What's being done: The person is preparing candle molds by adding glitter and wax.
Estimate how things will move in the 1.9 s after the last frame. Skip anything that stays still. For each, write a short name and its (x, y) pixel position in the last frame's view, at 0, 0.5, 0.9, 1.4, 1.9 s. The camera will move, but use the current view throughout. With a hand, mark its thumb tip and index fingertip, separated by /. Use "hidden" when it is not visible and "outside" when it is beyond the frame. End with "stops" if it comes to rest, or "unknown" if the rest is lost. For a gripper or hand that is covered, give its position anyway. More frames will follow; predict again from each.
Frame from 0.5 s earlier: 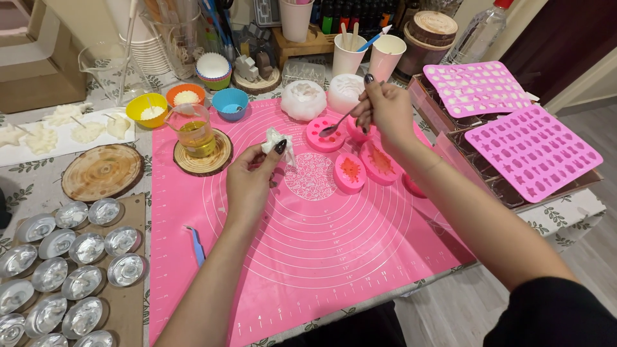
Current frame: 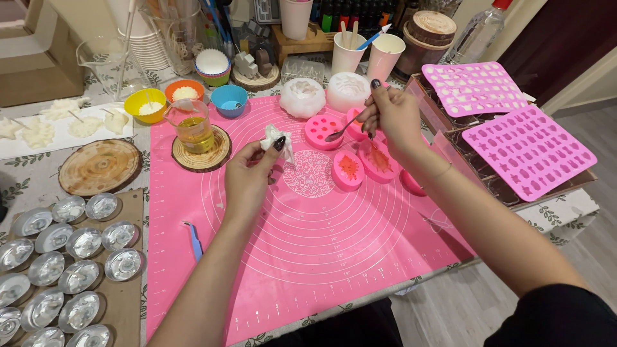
right hand: (377, 84)/(369, 103) (379, 97)/(371, 114) (376, 100)/(366, 115) (373, 88)/(364, 104) (369, 82)/(363, 99)

